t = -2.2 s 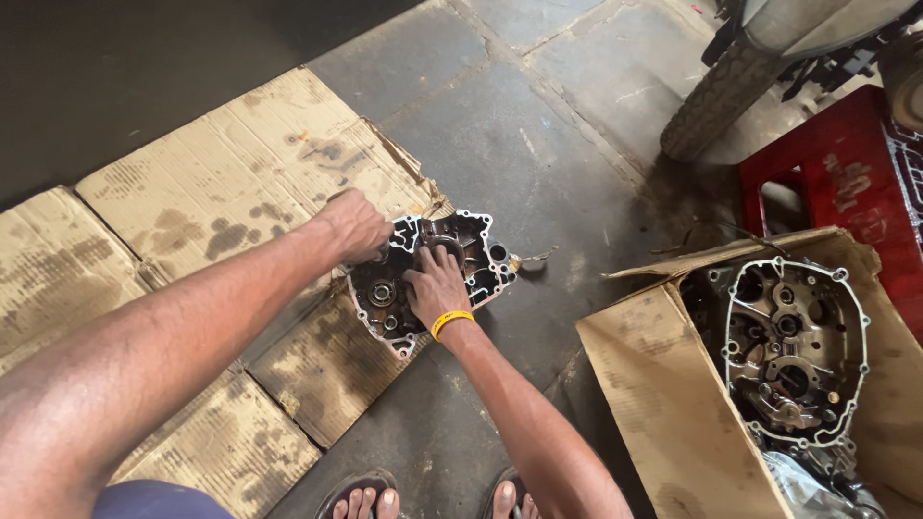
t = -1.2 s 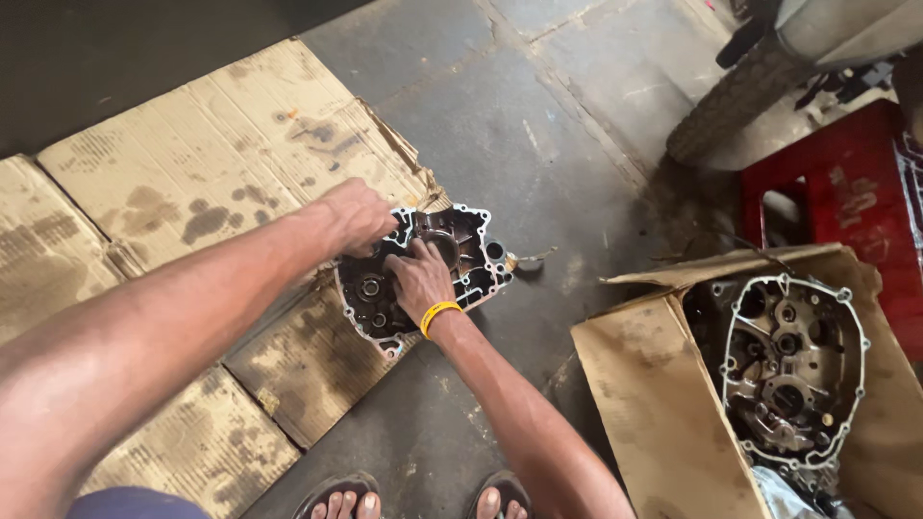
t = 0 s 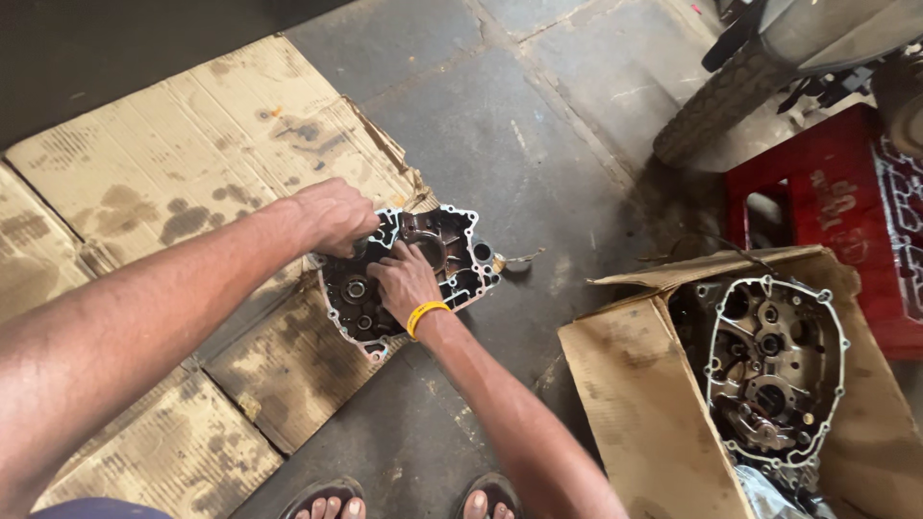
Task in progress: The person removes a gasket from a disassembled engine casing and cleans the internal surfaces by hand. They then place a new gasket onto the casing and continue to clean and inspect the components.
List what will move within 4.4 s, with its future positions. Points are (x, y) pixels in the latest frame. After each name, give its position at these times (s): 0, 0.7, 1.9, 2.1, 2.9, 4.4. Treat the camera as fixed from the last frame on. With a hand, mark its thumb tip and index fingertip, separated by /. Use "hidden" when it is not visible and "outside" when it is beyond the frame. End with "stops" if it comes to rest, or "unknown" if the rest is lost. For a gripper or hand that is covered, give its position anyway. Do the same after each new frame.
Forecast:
right hand: (382, 286)/(373, 275) (374, 288)/(364, 275) (365, 291)/(366, 295) (365, 289)/(364, 289) (365, 297)/(363, 288) (362, 297)/(360, 279)

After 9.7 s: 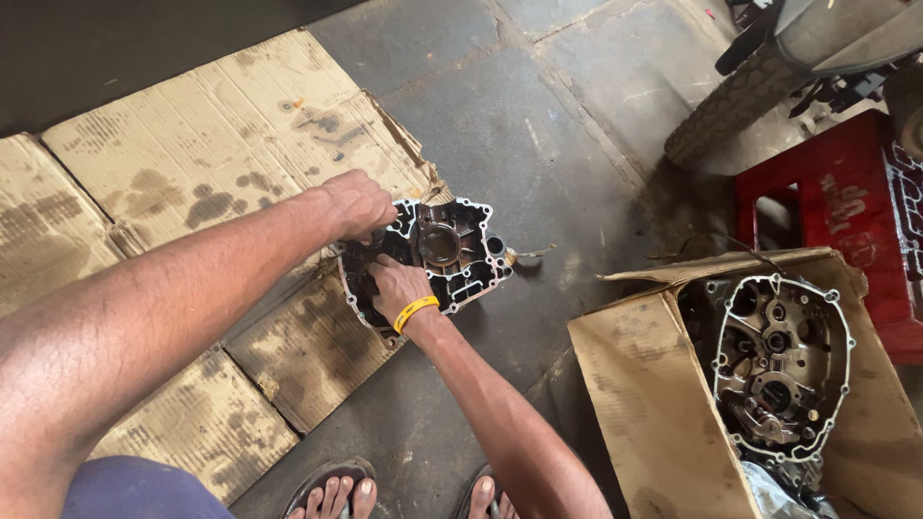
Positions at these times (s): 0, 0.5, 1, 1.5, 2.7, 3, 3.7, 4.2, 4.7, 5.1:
left hand: (366, 243)/(371, 222) (366, 242)/(370, 223) (365, 242)/(368, 226) (373, 228)/(380, 219) (364, 290)/(356, 297) (372, 282)/(365, 290) (373, 287)/(367, 289) stops
right hand: (380, 291)/(375, 276) (381, 291)/(376, 276) (376, 289)/(372, 272) (372, 310)/(374, 289) (422, 298)/(416, 286) stops

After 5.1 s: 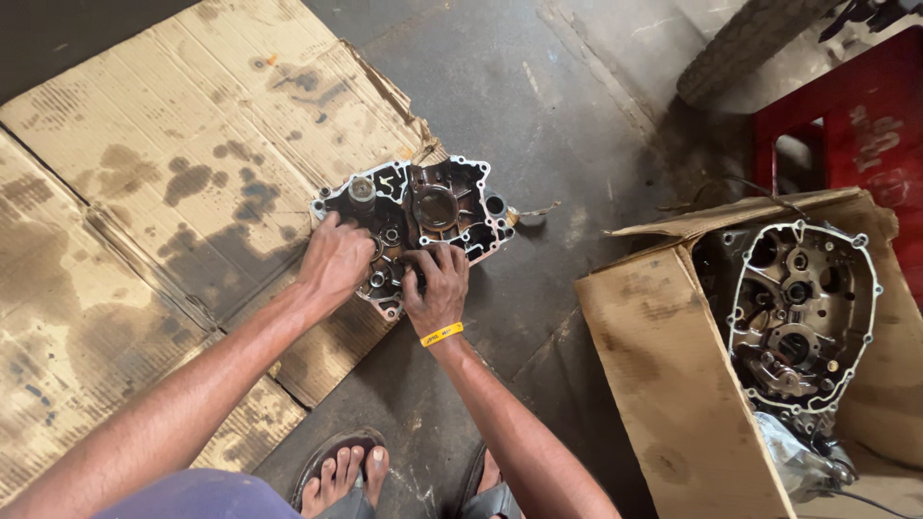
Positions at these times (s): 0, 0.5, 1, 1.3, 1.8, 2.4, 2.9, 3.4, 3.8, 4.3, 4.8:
right hand: (410, 268)/(407, 256) (409, 266)/(407, 255) (410, 271)/(409, 253) (391, 249)/(389, 228) (403, 239)/(391, 219) (396, 234)/(388, 223) (391, 235)/(386, 225) (394, 239)/(387, 227) (394, 239)/(388, 228) (397, 237)/(389, 227) (401, 242)/(391, 227)

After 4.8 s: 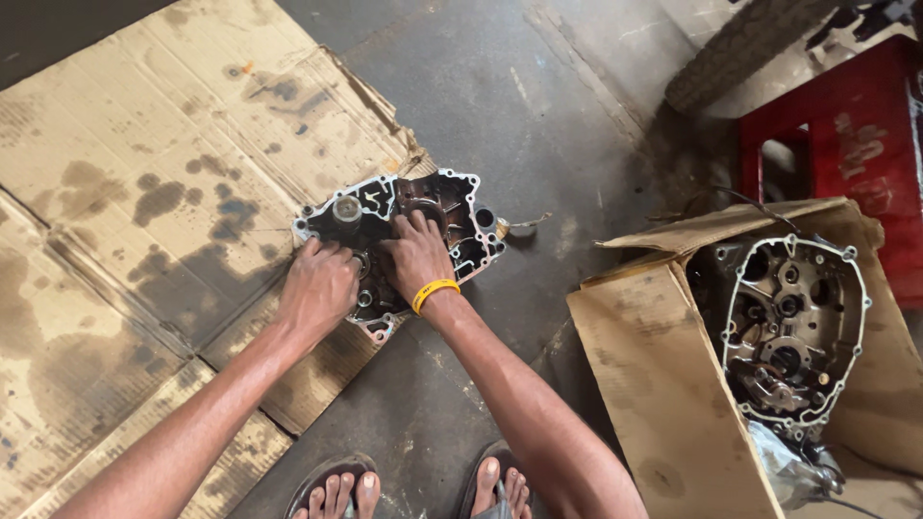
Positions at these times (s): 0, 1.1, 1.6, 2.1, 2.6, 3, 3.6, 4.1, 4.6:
engine crankcase half with teal gasket: (792, 330) (792, 330) (789, 329) outside (139, 385) (179, 407) (175, 412) (193, 429) (180, 416)
left hand: (350, 275)/(349, 272) (406, 215)/(412, 210) (389, 206)/(373, 210) (349, 259)/(413, 282) outside/(4, 415) (32, 424)/(24, 390) (72, 457)/(18, 444) (159, 467)/(162, 457) (112, 486)/(110, 476)
right hand: (389, 264)/(379, 248) (784, 326)/(771, 331) (826, 320)/(876, 329) (757, 312)/(815, 223) (212, 391)/(144, 376) (260, 471)/(231, 456) (294, 376)/(261, 360) (340, 381)/(308, 351) (227, 381)/(198, 364)

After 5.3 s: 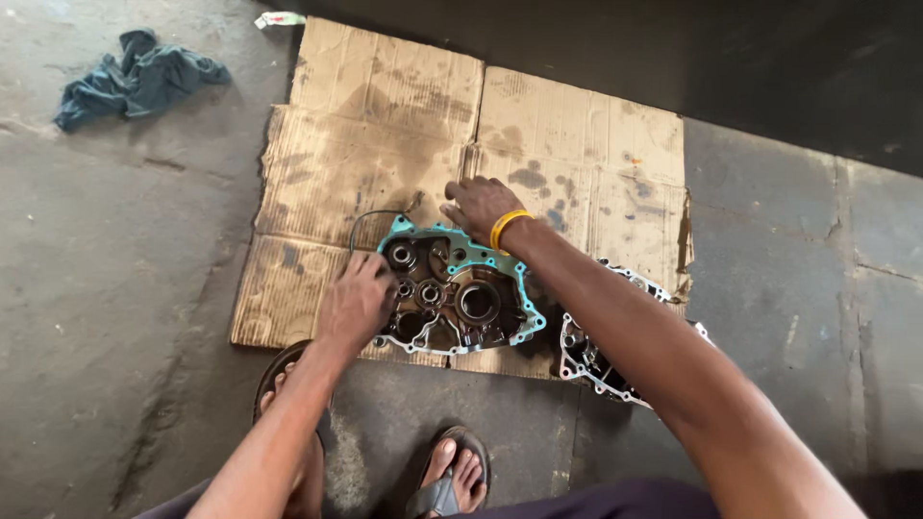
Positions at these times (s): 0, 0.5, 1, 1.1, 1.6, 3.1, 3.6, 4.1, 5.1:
engine crankcase half with teal gasket: (451, 288) (452, 278) (457, 279) (458, 276) (457, 275) (459, 283) (461, 284) (461, 283) (469, 277)
left hand: (390, 292)/(394, 285) (398, 281)/(405, 277) (407, 281)/(406, 278) (406, 282)/(404, 280) (404, 280)/(401, 281) (408, 302)/(415, 281) (404, 303)/(412, 282) (409, 311)/(411, 282) (413, 288)/(411, 237)
right hand: (446, 212)/(455, 200) (433, 233)/(441, 213) (439, 286)/(444, 203) (441, 287)/(439, 204) (441, 288)/(433, 204) (437, 274)/(429, 214) (436, 275)/(429, 215) (436, 276)/(430, 215) (459, 292)/(464, 292)

